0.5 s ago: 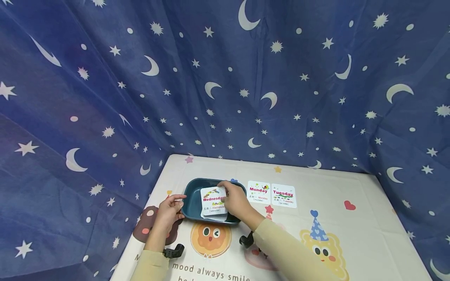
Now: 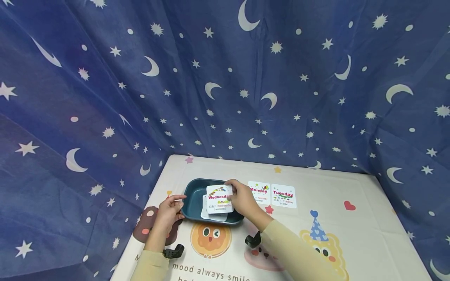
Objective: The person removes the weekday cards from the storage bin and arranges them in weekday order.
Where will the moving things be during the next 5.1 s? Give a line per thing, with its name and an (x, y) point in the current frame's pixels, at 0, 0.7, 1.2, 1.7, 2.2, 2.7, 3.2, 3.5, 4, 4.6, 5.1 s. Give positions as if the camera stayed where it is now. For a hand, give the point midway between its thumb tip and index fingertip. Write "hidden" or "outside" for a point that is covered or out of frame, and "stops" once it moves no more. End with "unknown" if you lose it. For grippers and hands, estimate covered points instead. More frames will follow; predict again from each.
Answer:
white Wednesday card: (220, 199) (232, 197) (250, 195) (264, 194) (281, 194) (296, 194) (305, 197) (308, 198) stops
right hand: (225, 190) (239, 189) (257, 188) (272, 188) (289, 187) (303, 189) (312, 190) (314, 191) (317, 191) stops

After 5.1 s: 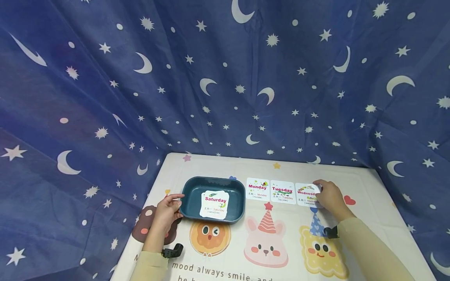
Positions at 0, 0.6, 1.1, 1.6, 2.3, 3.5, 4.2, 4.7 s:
right hand: (316, 190) (315, 190) (317, 189) (318, 188) (311, 180) (276, 179) (256, 185) (242, 187)

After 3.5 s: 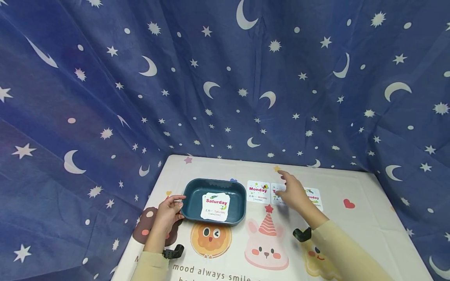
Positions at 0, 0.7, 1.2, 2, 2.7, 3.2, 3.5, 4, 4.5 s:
right hand: (276, 181) (257, 187) (243, 189) (226, 193) (217, 200) (215, 203) stops

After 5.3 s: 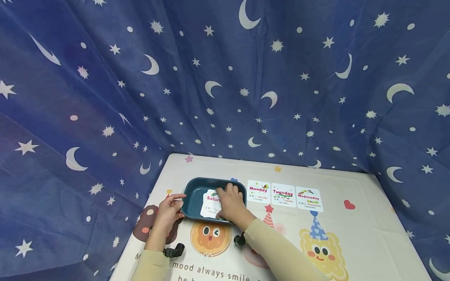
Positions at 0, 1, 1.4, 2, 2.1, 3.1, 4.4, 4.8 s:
white Saturday card: (214, 204) (214, 204) (214, 203) (214, 202) (214, 202) (217, 198) (233, 197) (242, 197)
right hand: (215, 203) (219, 196) (219, 195) (219, 194) (218, 193) (223, 190) (239, 189) (248, 189)

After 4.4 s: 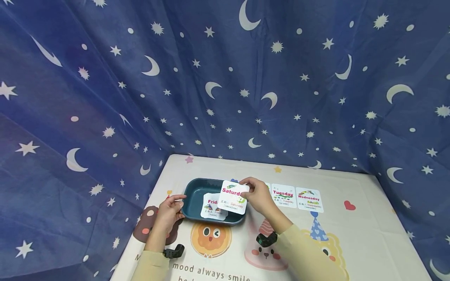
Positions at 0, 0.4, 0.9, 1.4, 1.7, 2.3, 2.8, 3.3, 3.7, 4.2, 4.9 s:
white Saturday card: (233, 197) (242, 198) (253, 201) (262, 203) (270, 205) (283, 210) (297, 216) (308, 219) (313, 222) (315, 225) (315, 226)
right hand: (240, 189) (248, 190) (259, 193) (269, 195) (276, 197) (289, 201) (302, 207) (313, 209) (317, 212) (318, 215) (318, 216)

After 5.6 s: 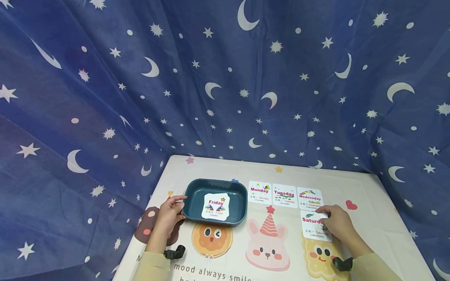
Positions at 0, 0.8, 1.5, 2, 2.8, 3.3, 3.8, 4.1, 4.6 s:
right hand: (319, 217) (322, 215) (323, 213) (318, 208) (285, 200) (258, 200) (238, 198) (228, 198) (219, 198)

